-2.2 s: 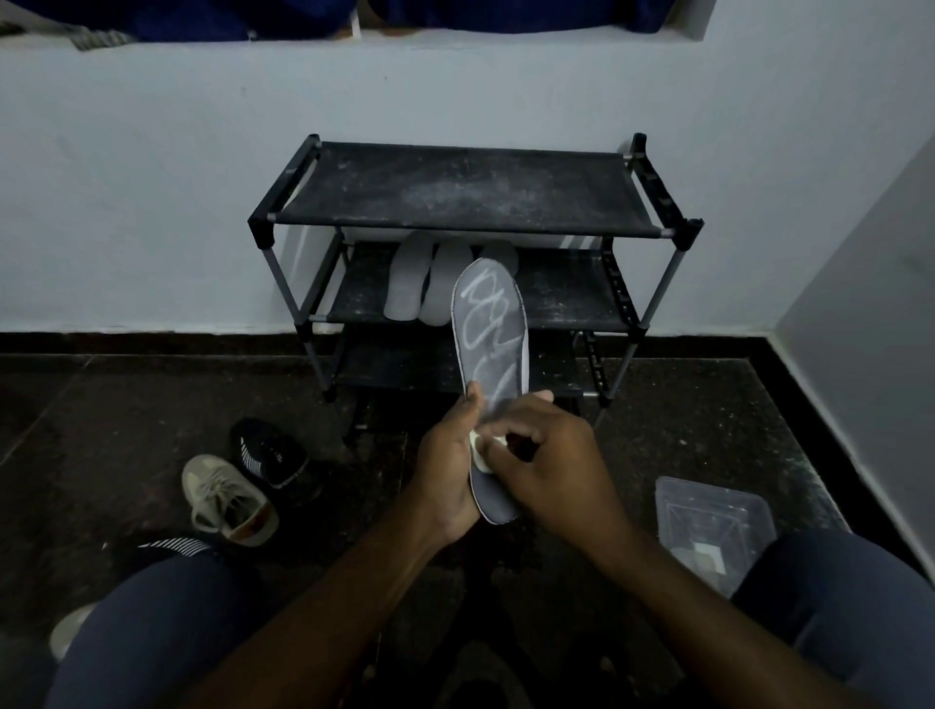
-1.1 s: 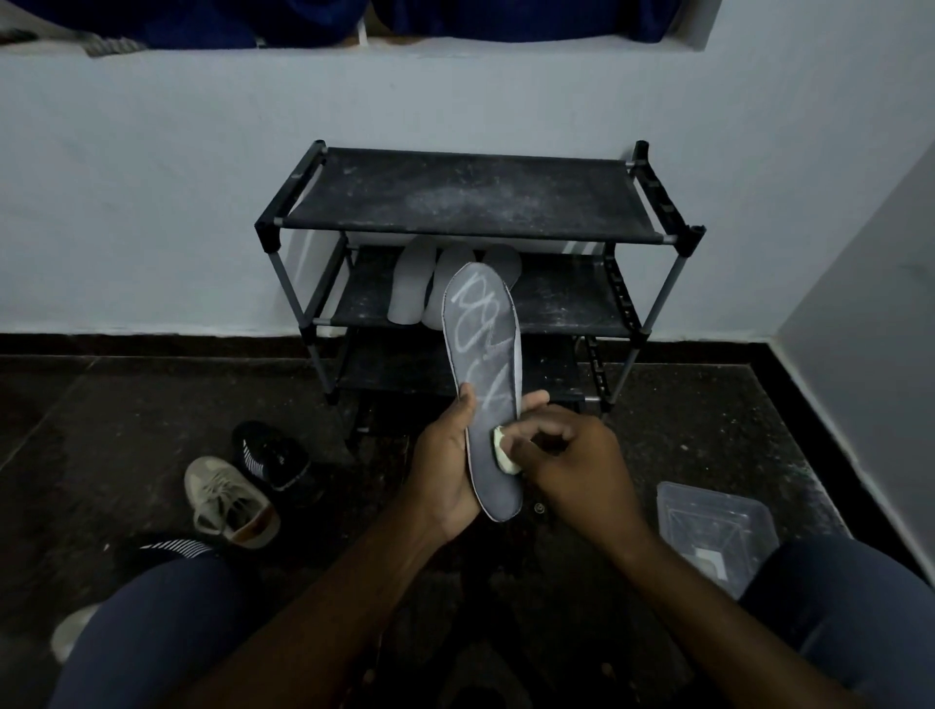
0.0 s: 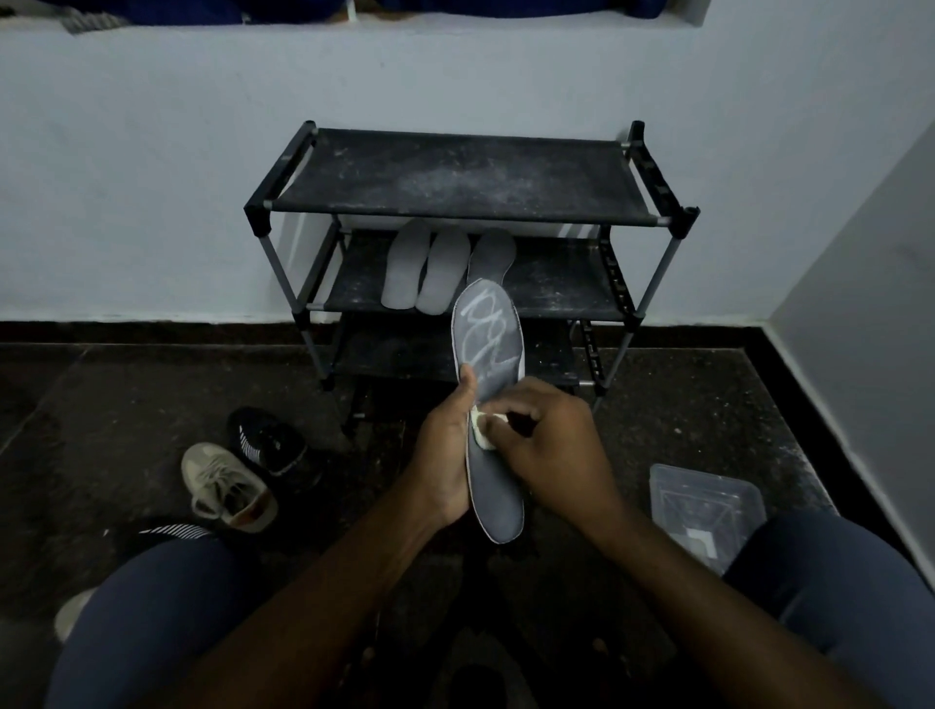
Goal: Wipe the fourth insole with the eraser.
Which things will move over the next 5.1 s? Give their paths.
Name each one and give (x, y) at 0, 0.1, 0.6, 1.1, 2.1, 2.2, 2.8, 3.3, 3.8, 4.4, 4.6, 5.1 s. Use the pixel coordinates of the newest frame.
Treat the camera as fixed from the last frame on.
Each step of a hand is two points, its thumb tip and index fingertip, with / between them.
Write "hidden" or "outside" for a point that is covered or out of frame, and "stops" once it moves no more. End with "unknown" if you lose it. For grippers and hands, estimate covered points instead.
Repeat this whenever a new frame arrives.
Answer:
grey insole with white edge: (489, 401) (481, 403) (485, 406) (492, 402) (489, 410) (491, 411) (495, 419) (502, 417) (496, 414) (509, 417) stops
small white eraser: (482, 430) (470, 444) (478, 449) (492, 424) (504, 432) (505, 425) (512, 422) (514, 407) (508, 418) (525, 400) (517, 415) (516, 399)
left hand: (465, 368)/(521, 384) (460, 366)/(517, 388) (466, 373)/(519, 388) (467, 373)/(520, 384) (469, 377)/(519, 383) (472, 378)/(522, 384) (508, 420)/(527, 396) (517, 464)/(532, 397) (517, 464)/(530, 398) (521, 469)/(533, 400) (518, 464)/(529, 397) (525, 454)/(530, 389)
right hand: (487, 424)/(477, 417) (477, 437)/(467, 432) (489, 435)/(481, 438) (502, 420)/(495, 427) (513, 426)/(508, 436) (509, 423)/(506, 435) (523, 416)/(517, 420) (526, 405)/(519, 412) (520, 410)/(518, 422) (529, 396)/(526, 406) (528, 404)/(524, 412) (527, 398)/(520, 400)

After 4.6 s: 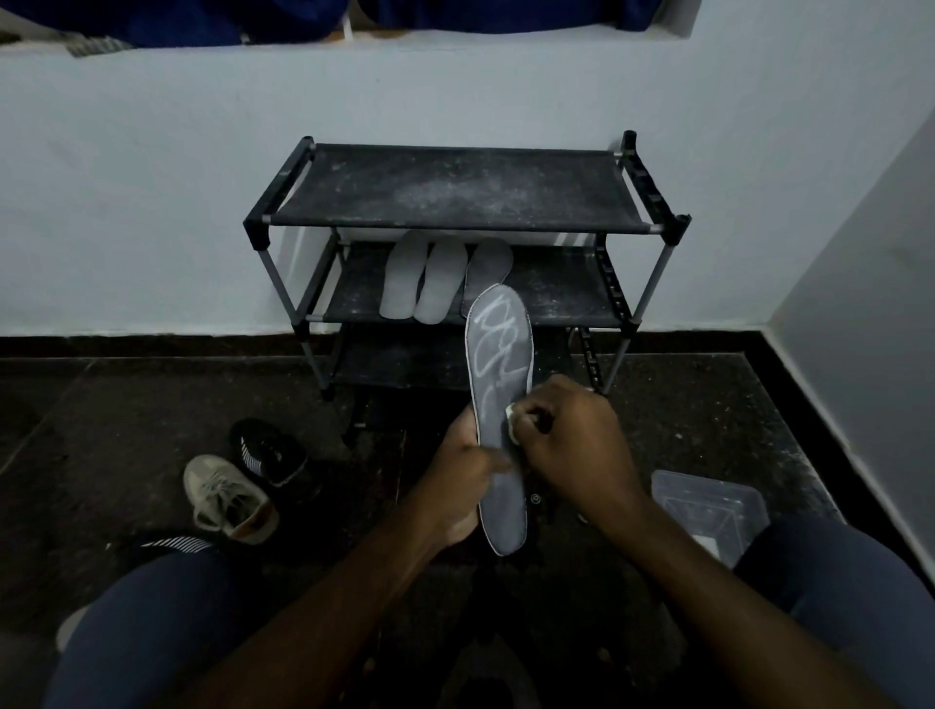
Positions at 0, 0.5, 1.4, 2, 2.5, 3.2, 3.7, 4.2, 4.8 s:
small white eraser: (513, 422) (511, 406) (483, 429) (492, 411) (486, 426) (487, 422) (500, 403) (489, 406) (507, 401)
left hand: (514, 472)/(525, 404) (521, 461)/(526, 396) (523, 456)/(523, 395) (521, 452)/(533, 411) (514, 450)/(517, 390) (510, 448)/(513, 380) (512, 449)/(516, 380) (513, 439)/(512, 378) (512, 447)/(522, 397)
right hand: (524, 411)/(520, 419) (522, 405)/(515, 407) (497, 424)/(485, 419) (500, 412)/(491, 408) (494, 421)/(486, 422) (500, 417)/(494, 420) (513, 400)/(507, 403) (501, 409)/(498, 418) (515, 399)/(514, 410)

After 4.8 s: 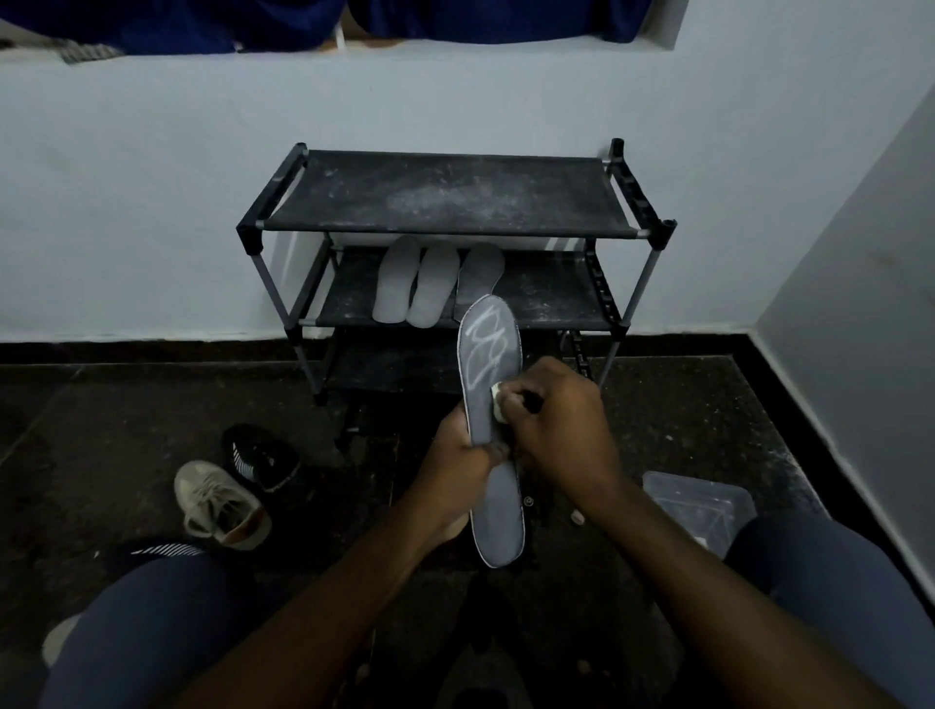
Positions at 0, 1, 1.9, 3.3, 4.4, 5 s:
grey insole with white edge: (489, 431) (488, 435) (493, 439) (493, 446) (499, 455) (494, 462)
small white eraser: (498, 402) (500, 408) (506, 399) (509, 400) (509, 399) (477, 423)
left hand: (504, 448)/(513, 398) (503, 457)/(515, 402) (506, 464)/(517, 401) (506, 462)/(517, 410) (506, 440)/(517, 413) (508, 445)/(521, 420)
right hand: (506, 400)/(505, 411) (511, 400)/(509, 411) (512, 392)/(514, 406) (518, 393)/(513, 396) (518, 393)/(511, 400) (492, 419)/(481, 413)

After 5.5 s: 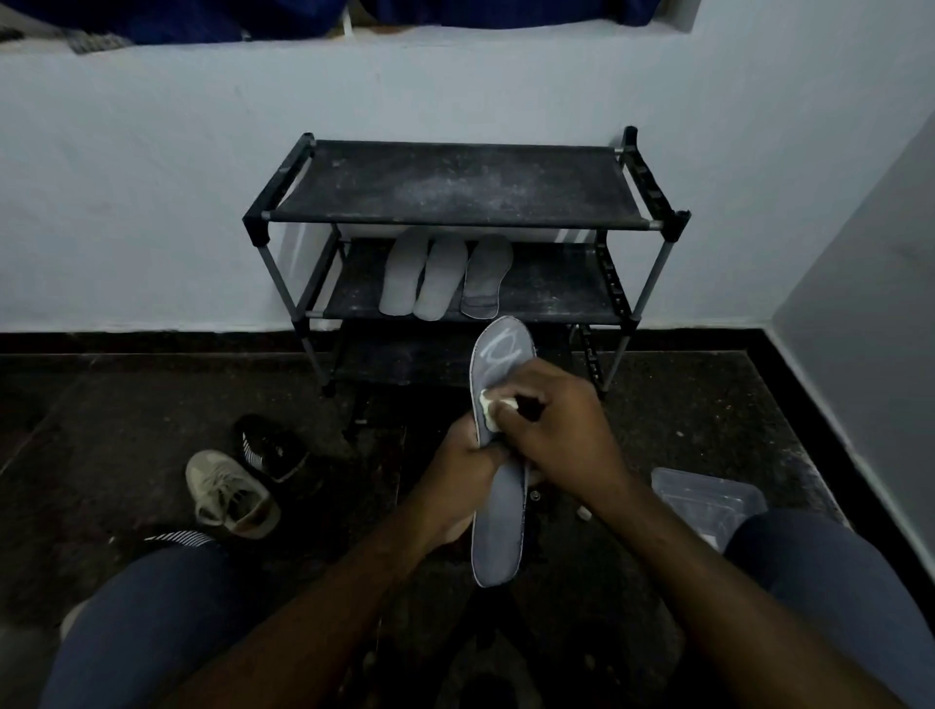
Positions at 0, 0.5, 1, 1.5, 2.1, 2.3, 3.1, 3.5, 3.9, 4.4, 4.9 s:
small white eraser: (491, 409) (494, 397) (483, 422) (495, 399) (490, 413) (489, 403) (488, 410) (488, 414) (492, 409) (506, 395) (498, 404)
left hand: (513, 440)/(527, 417) (515, 448)/(532, 428) (519, 446)/(528, 400) (525, 455)/(530, 400) (523, 453)/(528, 399) (528, 450)/(536, 401) (524, 449)/(530, 395) (520, 447)/(525, 392) (522, 453)/(526, 393) (517, 445)/(516, 382) (520, 442)/(522, 387)
right hand: (502, 405)/(489, 395) (504, 397)/(492, 389) (494, 420)/(480, 406) (503, 397)/(492, 386) (504, 402)/(493, 392) (499, 403)/(488, 393) (501, 404)/(489, 401) (504, 404)/(493, 400) (508, 401)/(498, 396) (518, 392)/(508, 388) (510, 402)/(503, 402)

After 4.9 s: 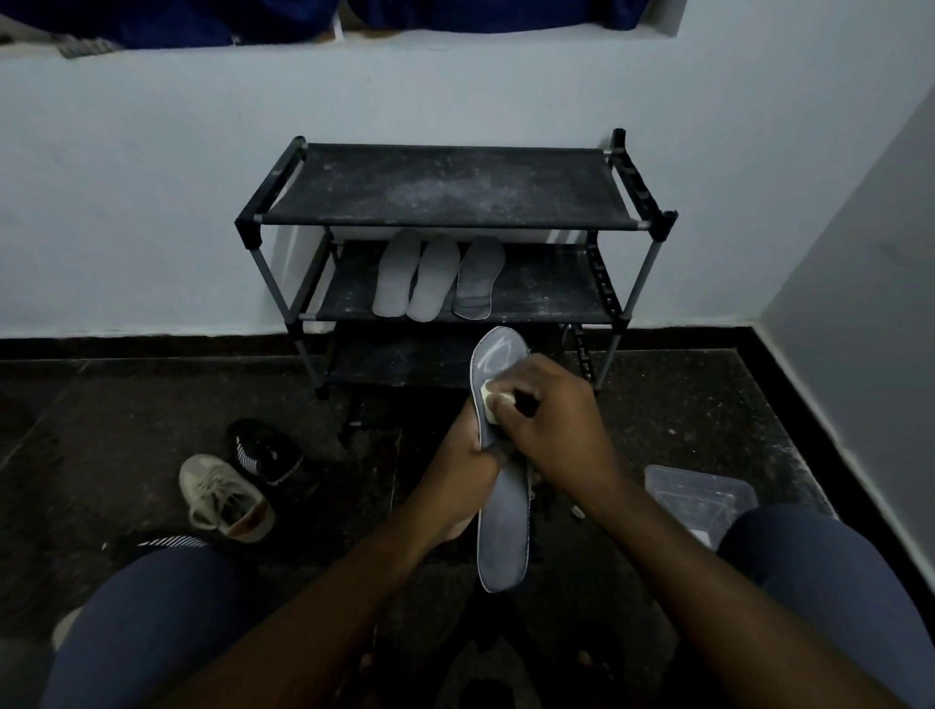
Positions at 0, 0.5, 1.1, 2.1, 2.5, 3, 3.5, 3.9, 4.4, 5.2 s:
small white eraser: (491, 402) (510, 392) (495, 407) (513, 389) (511, 394) (511, 403) (525, 381) (521, 381) (500, 395) (488, 410)
left hand: (513, 440)/(514, 386) (510, 443)/(512, 385) (504, 460)/(513, 387) (508, 457)/(515, 388) (509, 459)/(515, 389) (509, 462)/(518, 395) (514, 465)/(520, 393) stops
right hand: (503, 401)/(495, 401) (520, 388)/(515, 388) (505, 404)/(500, 405) (524, 384)/(519, 386) (519, 388)/(516, 391) (523, 390)/(519, 396) (534, 372)/(530, 378) (529, 376)/(524, 380) (513, 395)/(505, 393) (501, 396)/(491, 391)

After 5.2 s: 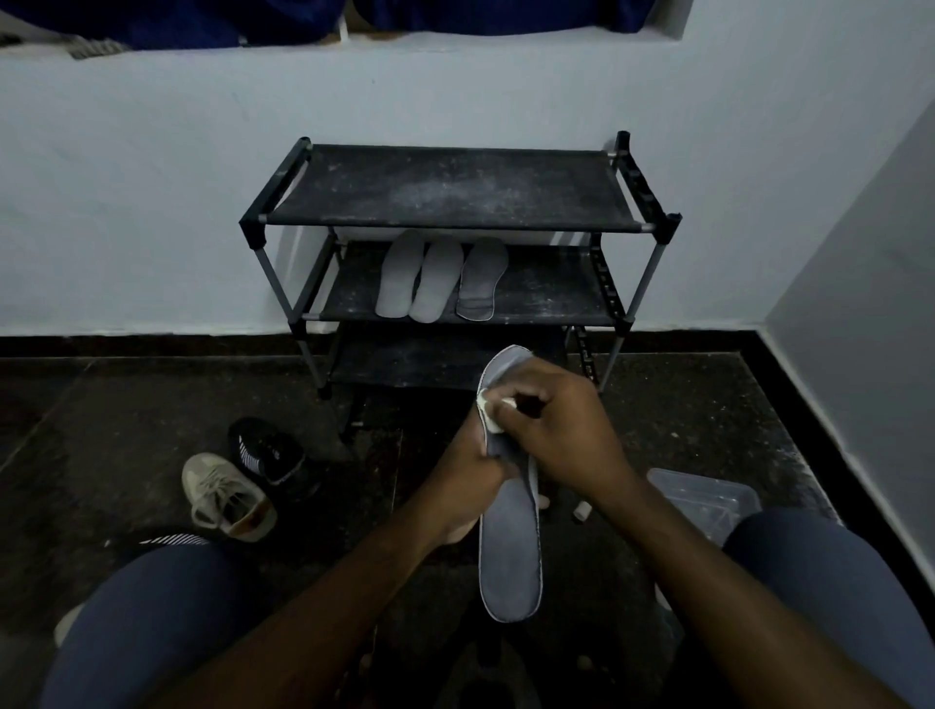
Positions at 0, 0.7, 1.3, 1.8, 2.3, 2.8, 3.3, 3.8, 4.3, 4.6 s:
small white eraser: (489, 411) (499, 402) (515, 377) (493, 397) (491, 398) (509, 383) (530, 370) (521, 377) (509, 389) (511, 383)
left hand: (519, 471)/(524, 389) (520, 467)/(523, 382) (521, 474)/(525, 380) (522, 459)/(526, 381) (513, 447)/(515, 381) (512, 458)/(517, 384) (519, 461)/(524, 386) (517, 459)/(523, 383) (512, 455)/(517, 387) (506, 458)/(515, 391)
right hand: (503, 398)/(493, 392) (508, 395)/(501, 392) (524, 372)/(517, 370) (506, 391)/(497, 385) (502, 394)/(492, 388) (525, 375)/(518, 372) (541, 365)/(535, 368) (525, 377)/(521, 377) (519, 386)/(513, 386) (527, 378)/(517, 378)

